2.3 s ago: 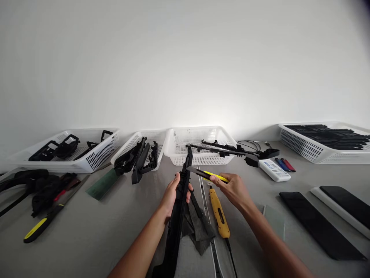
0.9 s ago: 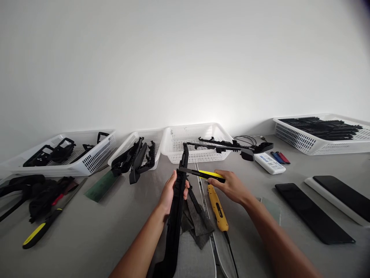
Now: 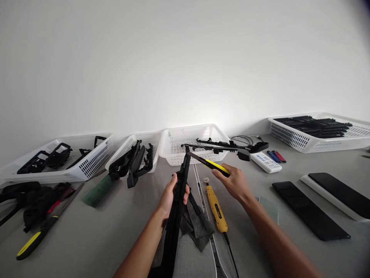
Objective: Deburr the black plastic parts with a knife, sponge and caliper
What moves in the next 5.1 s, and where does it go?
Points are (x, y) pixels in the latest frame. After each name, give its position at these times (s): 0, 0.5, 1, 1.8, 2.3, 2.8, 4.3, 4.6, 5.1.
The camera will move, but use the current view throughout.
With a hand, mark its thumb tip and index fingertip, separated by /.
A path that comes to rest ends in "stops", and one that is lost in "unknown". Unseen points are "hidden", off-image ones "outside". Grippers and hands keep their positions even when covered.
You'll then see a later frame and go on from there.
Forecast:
long black plastic part: (177, 208) (179, 207) (178, 209) (179, 207) (178, 207) (177, 206) (181, 205) (180, 204) (186, 189)
yellow and black utility knife: (210, 164) (215, 162) (213, 164) (206, 171) (207, 174) (206, 174) (212, 166) (207, 169) (211, 165)
left hand: (177, 172)/(188, 193) (180, 173)/(190, 194) (180, 173)/(190, 194) (184, 178)/(186, 181) (182, 179)/(183, 180) (183, 183)/(183, 179) (188, 182)/(189, 182) (188, 181)/(187, 183) (191, 185)/(193, 178)
right hand: (212, 169)/(220, 178) (214, 167)/(221, 176) (213, 170)/(220, 178) (208, 177)/(216, 184) (210, 179)/(220, 185) (209, 178)/(219, 185) (214, 169)/(219, 177) (212, 170)/(210, 168) (214, 166)/(214, 169)

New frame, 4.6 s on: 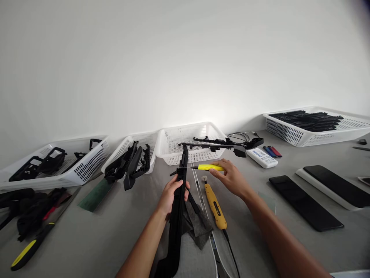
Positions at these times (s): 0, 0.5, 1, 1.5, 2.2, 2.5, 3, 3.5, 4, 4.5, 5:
long black plastic part: (178, 204) (184, 188) (184, 187) (184, 186) (182, 179) (181, 180) (182, 180) (181, 179) stops
yellow and black utility knife: (205, 168) (208, 164) (208, 164) (205, 170) (204, 169) (206, 170) (204, 176) (205, 177) (204, 175) (199, 180) (200, 177)
left hand: (185, 180)/(185, 182) (189, 184)/(191, 177) (191, 186)/(191, 180) (191, 185)/(191, 180) (189, 182)/(188, 181) (189, 181)/(187, 181) (192, 186)/(187, 186) (183, 178)/(185, 184) (167, 171)/(181, 182) stops
right hand: (209, 168)/(207, 166) (211, 164)/(211, 167) (212, 164)/(214, 171) (210, 168)/(219, 178) (211, 166)/(218, 177) (213, 165)/(218, 175) (209, 170)/(219, 179) (209, 171)/(220, 180) (208, 173)/(219, 181) (204, 177)/(216, 184) (206, 173)/(215, 182)

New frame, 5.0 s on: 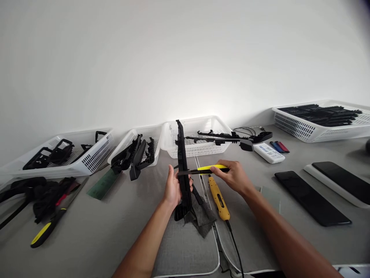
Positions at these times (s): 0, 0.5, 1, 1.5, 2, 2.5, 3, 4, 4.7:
long black plastic part: (183, 170) (183, 170) (181, 168) (178, 168) (175, 168) (174, 169) (174, 169) stops
yellow and black utility knife: (204, 170) (206, 172) (207, 171) (206, 180) (206, 180) (206, 182) (201, 180) (196, 186) (202, 185)
left hand: (170, 162)/(185, 174) (170, 162)/(185, 174) (169, 162)/(184, 173) (174, 163)/(181, 171) (168, 158)/(180, 170) (165, 159)/(180, 170) (164, 160)/(180, 174) (164, 160)/(177, 175) (160, 158)/(174, 169)
right hand: (210, 166)/(219, 174) (211, 167)/(223, 176) (211, 168)/(224, 176) (209, 173)/(220, 180) (210, 173)/(220, 180) (210, 174)/(220, 181) (206, 175)/(215, 182) (198, 185)/(211, 190) (206, 181)/(217, 187)

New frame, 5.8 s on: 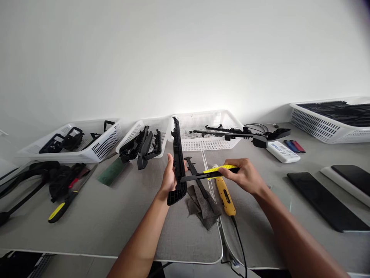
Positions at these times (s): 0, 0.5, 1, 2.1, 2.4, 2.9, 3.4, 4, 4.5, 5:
long black plastic part: (179, 161) (180, 162) (184, 164) (187, 167) (186, 168) (186, 168) (187, 169) (188, 171) (189, 173) (191, 177)
yellow and black utility knife: (211, 173) (211, 170) (211, 167) (211, 162) (212, 162) (215, 159) (220, 155) (214, 161) (216, 159) (219, 151)
left hand: (169, 151)/(180, 166) (171, 151)/(183, 166) (177, 153)/(189, 168) (173, 153)/(192, 170) (173, 153)/(191, 169) (176, 153)/(190, 168) (181, 154)/(192, 170) (186, 157)/(195, 166) (188, 157)/(194, 168) (192, 161)/(195, 174)
right hand: (216, 170)/(230, 179) (218, 167)/(229, 176) (217, 165)/(227, 174) (218, 161)/(226, 172) (219, 161)/(228, 171) (222, 158)/(230, 169) (226, 154)/(232, 166) (222, 157)/(228, 169) (225, 155)/(230, 167) (227, 153)/(231, 165)

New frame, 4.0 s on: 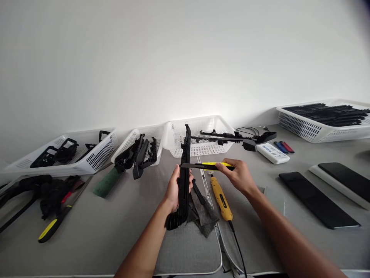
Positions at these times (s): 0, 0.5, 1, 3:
long black plastic part: (184, 178) (184, 180) (187, 183) (186, 197)
yellow and black utility knife: (209, 166) (210, 164) (213, 156) (210, 157)
left hand: (181, 163)/(190, 172) (182, 164)/(190, 174) (187, 167)/(191, 180) (194, 172)/(194, 172)

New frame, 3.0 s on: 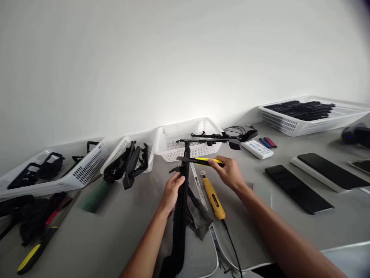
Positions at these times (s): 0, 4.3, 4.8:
long black plastic part: (181, 204) (176, 213) (176, 213)
yellow and black utility knife: (202, 161) (206, 161) (198, 178)
left hand: (187, 177)/(187, 177) (176, 173)/(178, 166) (165, 170)/(174, 164)
right hand: (209, 160)/(214, 171) (212, 160)/(219, 171) (204, 171)/(214, 179)

